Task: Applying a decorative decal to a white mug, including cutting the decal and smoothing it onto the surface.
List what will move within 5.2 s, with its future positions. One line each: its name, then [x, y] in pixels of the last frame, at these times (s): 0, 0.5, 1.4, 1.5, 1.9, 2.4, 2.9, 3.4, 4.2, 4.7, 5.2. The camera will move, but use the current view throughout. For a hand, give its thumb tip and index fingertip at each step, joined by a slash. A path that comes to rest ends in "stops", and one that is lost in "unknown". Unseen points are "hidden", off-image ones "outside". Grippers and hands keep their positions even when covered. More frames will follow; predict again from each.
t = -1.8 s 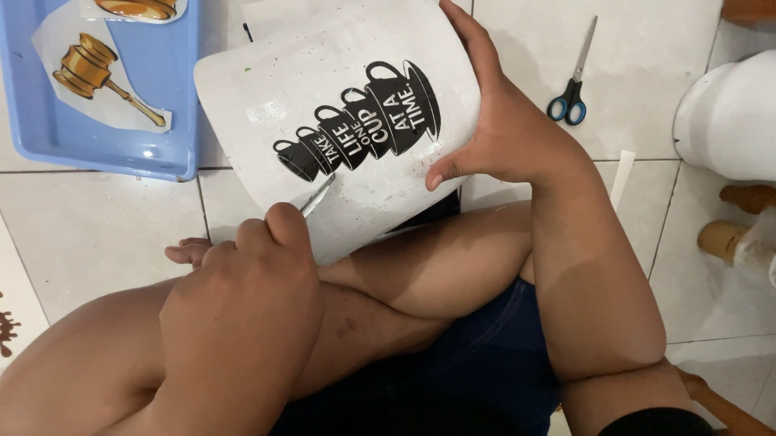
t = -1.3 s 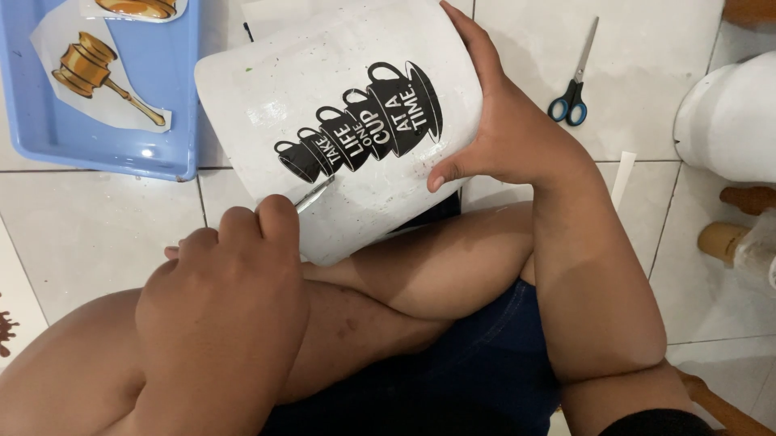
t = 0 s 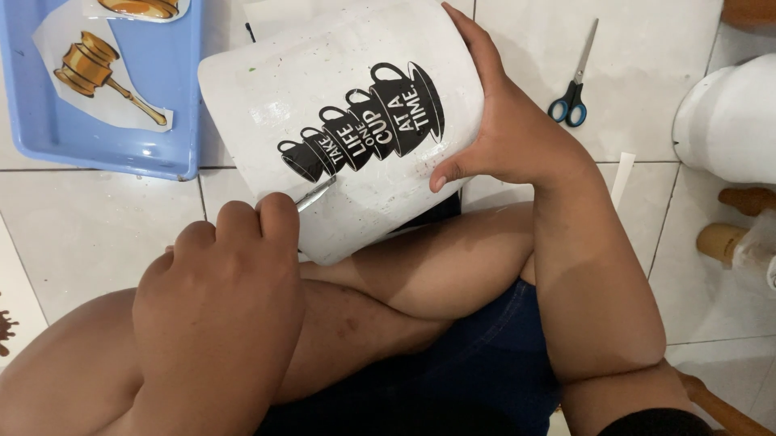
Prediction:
large white mug with black stacked-cups decal: [344, 126] [347, 124] [346, 125] [345, 124] [345, 124] [351, 122] [342, 123] [341, 113] [348, 113] [361, 136] [341, 137]
slim silver craft knife: [308, 200] [310, 202] [316, 211] [311, 211] [292, 217] [294, 216] [292, 200] [294, 222] [340, 228] [394, 294] [323, 207]
left hand: [247, 244]/[254, 235] [247, 246]/[255, 238] [257, 252]/[260, 246] [250, 251]/[259, 245] [244, 269]/[242, 257] [242, 267]/[240, 259] [286, 244]/[260, 233] [318, 277]/[306, 268] [342, 291]/[335, 261] [373, 320]/[356, 314] [285, 258]/[287, 232]
right hand: [436, 204]/[446, 10] [435, 201]/[450, 6] [435, 202]/[448, 5] [437, 202]/[449, 6] [439, 202]/[450, 6] [442, 200]/[455, 2] [434, 198]/[443, 3] outside outside outside [399, 168]/[433, 56]

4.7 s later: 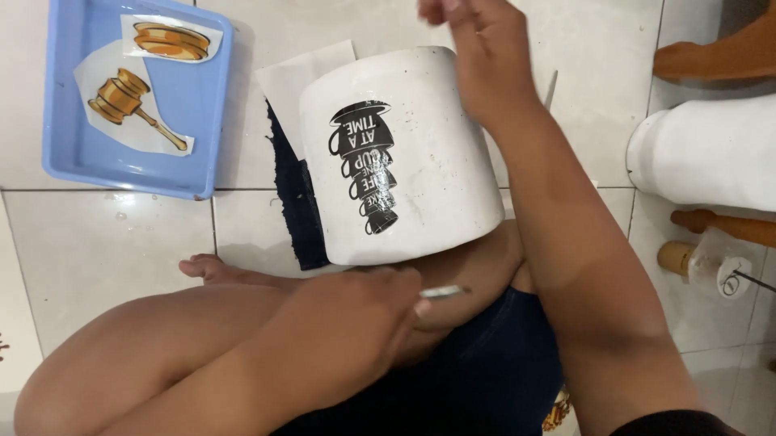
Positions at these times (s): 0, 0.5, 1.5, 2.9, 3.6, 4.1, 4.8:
slim silver craft knife: [434, 293] [365, 216] [382, 213] [382, 214] [377, 218] [376, 220] [382, 215]
left hand: [418, 316]/[397, 313] [329, 262]/[331, 238] [347, 253]/[349, 231] [344, 250]/[346, 235] [336, 257]/[341, 240] [334, 254]/[339, 240] [343, 252]/[346, 237]
right hand: [452, 11]/[423, 31] [444, 182]/[480, 92] [422, 185]/[485, 91] [421, 188]/[490, 92] [423, 190]/[493, 93] [433, 187]/[496, 92] [426, 202]/[494, 90]

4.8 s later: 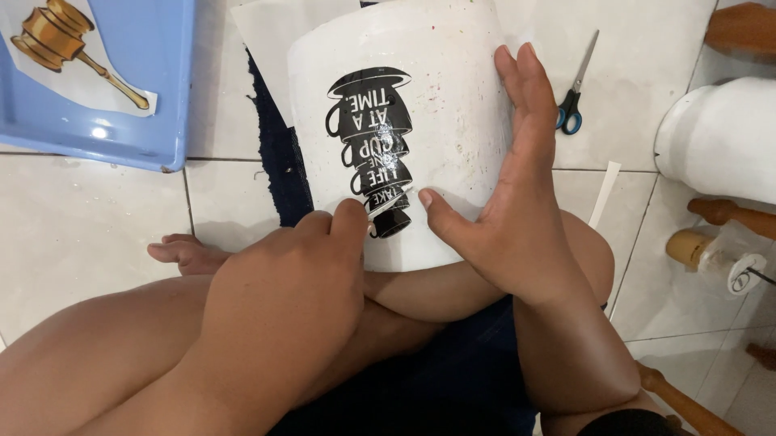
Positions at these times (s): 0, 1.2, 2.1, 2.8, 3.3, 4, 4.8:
large white mug with black stacked-cups decal: [398, 133] [387, 140] [343, 145] [348, 143] [351, 147] stops
slim silver craft knife: [380, 210] [372, 236] [224, 175] [335, 210] [343, 215] stops
left hand: [335, 253]/[338, 236] [380, 265]/[333, 250] [199, 198]/[187, 229] [296, 258]/[292, 244] [297, 259]/[300, 254] [297, 258]/[299, 253] [298, 262]/[300, 263]
right hand: [430, 194]/[522, 62] [485, 132]/[511, 28] [508, 68]/[467, 48] [505, 79]/[449, 19] [506, 85]/[455, 28] [509, 95]/[456, 36] [504, 94]/[453, 37]

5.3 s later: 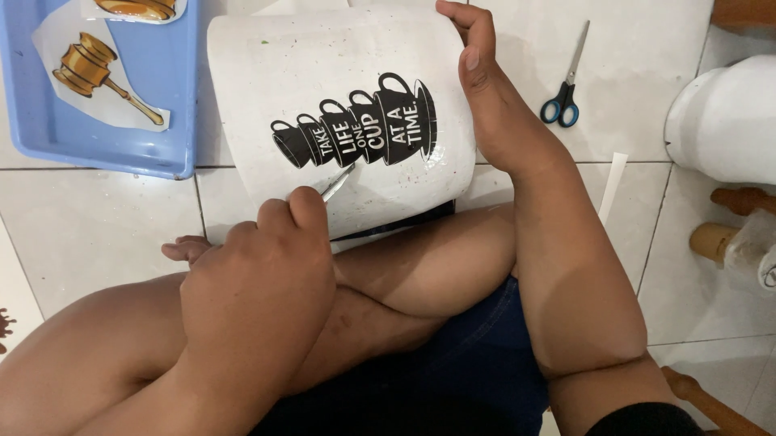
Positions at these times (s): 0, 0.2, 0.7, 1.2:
left hand: [281, 226]/[285, 231] [280, 226]/[282, 233] [271, 228]/[276, 234] [263, 231]/[271, 234]

